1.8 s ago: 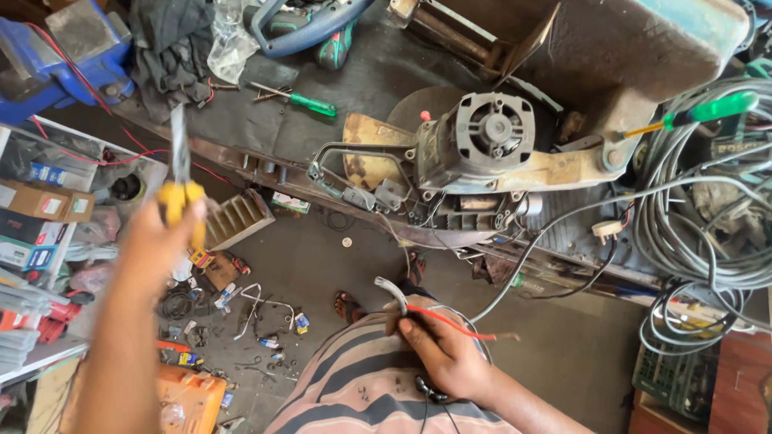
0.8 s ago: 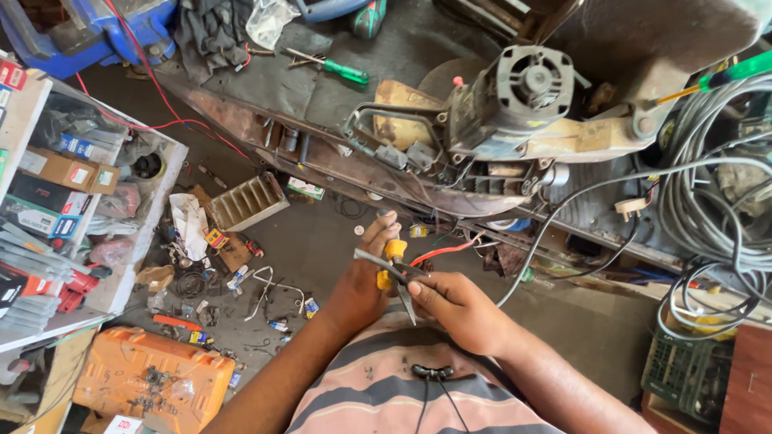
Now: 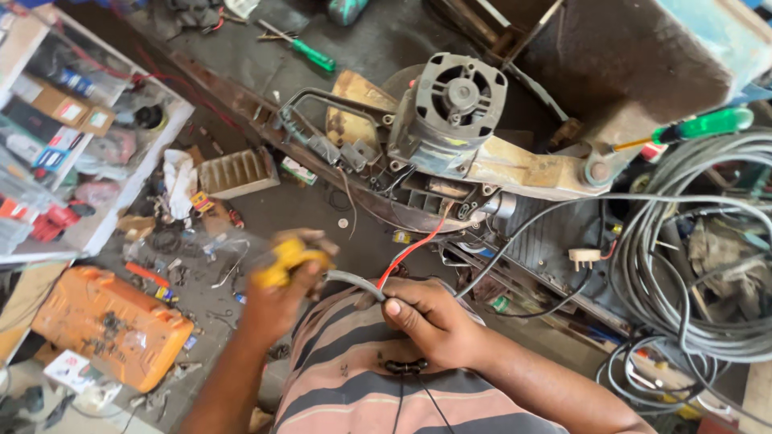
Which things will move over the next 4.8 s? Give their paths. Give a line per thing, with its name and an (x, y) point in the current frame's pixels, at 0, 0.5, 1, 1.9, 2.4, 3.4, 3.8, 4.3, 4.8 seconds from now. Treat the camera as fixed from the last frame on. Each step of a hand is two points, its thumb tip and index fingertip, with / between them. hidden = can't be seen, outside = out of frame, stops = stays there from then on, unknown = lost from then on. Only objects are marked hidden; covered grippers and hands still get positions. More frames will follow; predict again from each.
yellow-handled long-nose pliers: (280, 259) (344, 293) (340, 308) (289, 306) (229, 287) (329, 311) (323, 292) (316, 300) (293, 276)
grey power cable: (464, 292) (461, 303) (466, 312) (459, 327) (470, 316) (467, 302) (463, 307) (467, 307) (472, 293)
left hand: (322, 267)/(321, 233) (347, 290)/(341, 247) (344, 307)/(332, 287) (350, 307)/(325, 292) (295, 269)/(263, 263) (341, 317)/(332, 302) (339, 307)/(327, 289) (333, 295)/(324, 294) (317, 277)/(328, 262)
right hand: (390, 304)/(394, 321) (372, 312)/(371, 318) (370, 323)/(363, 316) (369, 318)/(362, 302) (356, 303)/(355, 301) (342, 270)/(344, 264) (339, 297)/(330, 280) (332, 303)/(333, 296) (362, 286)/(353, 291)

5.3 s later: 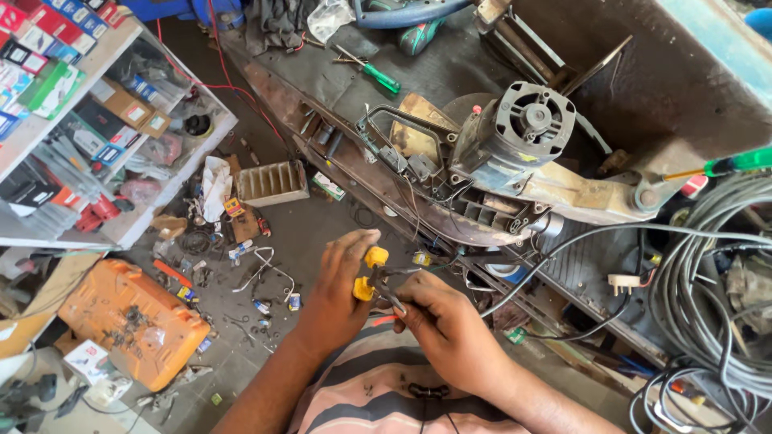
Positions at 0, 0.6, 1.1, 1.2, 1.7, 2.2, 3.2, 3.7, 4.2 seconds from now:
yellow-handled long-nose pliers: (374, 277) (339, 288) (337, 293) (338, 294) (348, 288) (354, 296) (359, 285) (357, 287) (366, 272)
grey power cable: (490, 311) (440, 312) (427, 314) (425, 313) (428, 317) (432, 315) (442, 309) (442, 308) (436, 304)
left hand: (372, 287)/(372, 236) (332, 291)/(338, 244) (333, 289)/(339, 259) (336, 286)/(339, 263) (344, 305)/(347, 284) (356, 305)/(352, 283) (351, 296)/(353, 245) (351, 284)/(353, 264) (367, 288)/(369, 274)
right hand: (399, 310)/(396, 308) (366, 309)/(370, 303) (358, 319)/(357, 308) (358, 320)/(351, 312) (328, 311)/(357, 289) (356, 311)/(362, 303) (378, 291)/(379, 292) (377, 294)/(373, 299) (350, 288)/(372, 275)

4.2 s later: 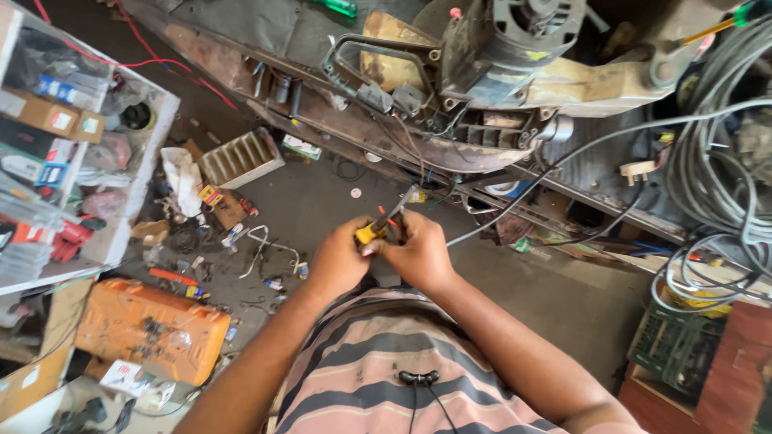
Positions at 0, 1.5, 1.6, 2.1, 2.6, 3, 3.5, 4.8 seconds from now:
yellow-handled long-nose pliers: (376, 227) outside stops
grey power cable: (458, 240) (460, 218) (461, 219) (480, 224) (497, 204) (493, 201) (434, 195) (455, 200)
left hand: (381, 243)/(379, 227) (346, 149)/(340, 142) (414, 234)/(411, 215) (435, 223)/(432, 221) (435, 220)/(432, 221) (441, 225)/(421, 225) (369, 159)/(361, 161) (418, 203)/(422, 192)
right hand: (365, 247)/(383, 228) (463, 235)/(460, 233) (454, 239)/(449, 235) (514, 190)/(511, 192) (480, 186)/(497, 171) (475, 182)/(483, 175) (431, 193)/(431, 166) (457, 159)/(466, 149)

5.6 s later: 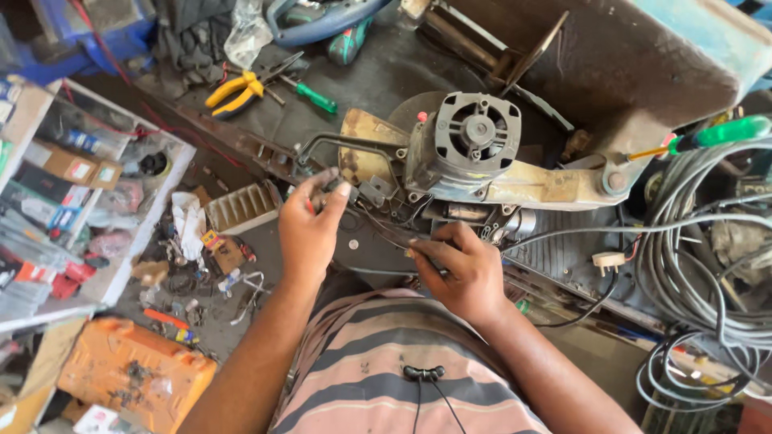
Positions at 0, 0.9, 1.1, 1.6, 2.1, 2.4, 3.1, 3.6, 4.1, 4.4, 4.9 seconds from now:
grey power cable: (416, 274) (455, 265) (455, 265) (454, 267) (455, 277) (454, 279) (448, 280) (444, 281) (444, 280) (443, 280) (451, 280)
thin grey switch wire: (368, 223) (393, 232) (385, 232) (377, 230) (387, 249) (389, 247) (387, 242) stops
left hand: (345, 189)/(337, 176) (397, 236)/(394, 223) (393, 244)/(390, 230) (399, 252)/(384, 227) (408, 299)/(405, 292) (411, 295)/(408, 293) (410, 297)/(407, 298) (398, 306)/(403, 314) (409, 299)/(412, 300) (411, 298)/(414, 291) (406, 293)/(405, 293)
right hand: (415, 253)/(415, 242) (404, 263)/(417, 233) (412, 266)/(416, 255) (452, 242)/(460, 236) (446, 280)/(451, 268) (433, 290)/(439, 280) (428, 294)/(429, 287) (434, 285)/(436, 281) (425, 298)/(429, 292) stops

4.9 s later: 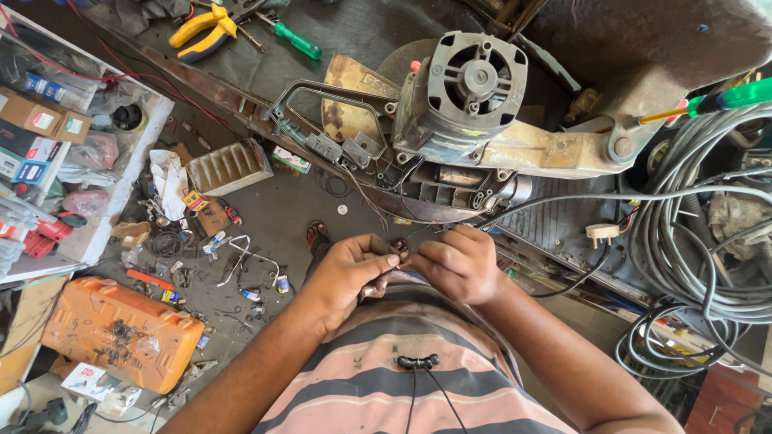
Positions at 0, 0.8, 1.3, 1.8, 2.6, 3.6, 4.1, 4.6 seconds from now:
yellow-handled long-nose pliers: (217, 23) (217, 23) (217, 23) (217, 23) (217, 23) (225, 94) (267, 163) (214, 129)
grey power cable: (440, 247) (434, 253) (432, 253) (421, 249) (352, 227) (334, 221) (329, 229) (332, 230)
thin grey switch wire: (369, 201) (370, 216) (369, 213) (355, 208) (358, 190) stops
left hand: (393, 259)/(392, 260) (383, 265)/(386, 266) (389, 275)/(389, 272) (352, 292)/(370, 283) (304, 178)/(295, 181) (239, 107)/(256, 112) (283, 214)/(292, 183) (248, 139)/(253, 137)
right hand: (418, 264)/(412, 256) (404, 274)/(401, 252) (413, 277)/(406, 259) (376, 276)/(355, 252) (334, 237)/(314, 217) (312, 206)/(312, 200) (291, 218)/(294, 212) (299, 214)/(301, 209)

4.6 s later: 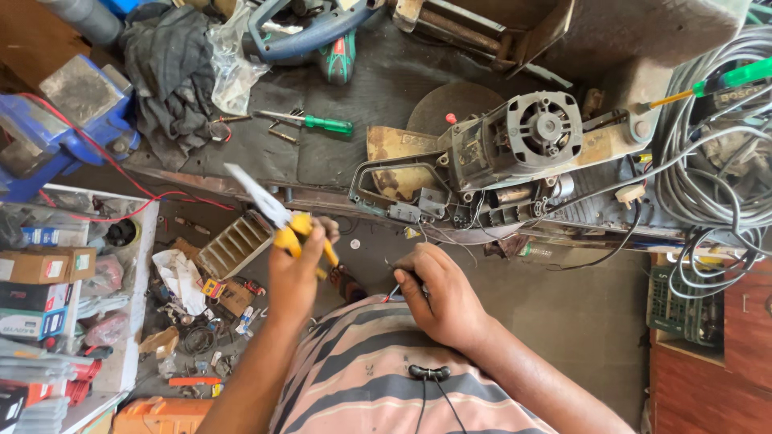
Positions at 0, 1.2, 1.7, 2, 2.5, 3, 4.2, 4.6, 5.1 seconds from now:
yellow-handled long-nose pliers: (289, 229) (368, 276) (323, 259) (337, 261) (335, 315) (225, 284) (401, 309) (434, 245) (447, 246)
grey power cable: (410, 276) (405, 279) (400, 278) (407, 284) (425, 263) stops
thin grey switch wire: (425, 236) (419, 237) (420, 234) (429, 235) (439, 266) stops
left hand: (321, 227)/(321, 223) (366, 294)/(369, 278) (349, 259)/(355, 263) (369, 278)/(365, 257) (367, 308)/(360, 301) (262, 281)/(259, 274) (397, 328)/(393, 293) (428, 267)/(408, 228) (440, 269)/(422, 237)
right hand: (399, 277)/(400, 271) (364, 301)/(380, 267) (369, 270)/(400, 274) (383, 289)/(408, 277) (489, 269)/(497, 255) (498, 242)/(488, 236) (491, 218)/(486, 211) (470, 230)/(472, 226) (460, 237)/(455, 235)

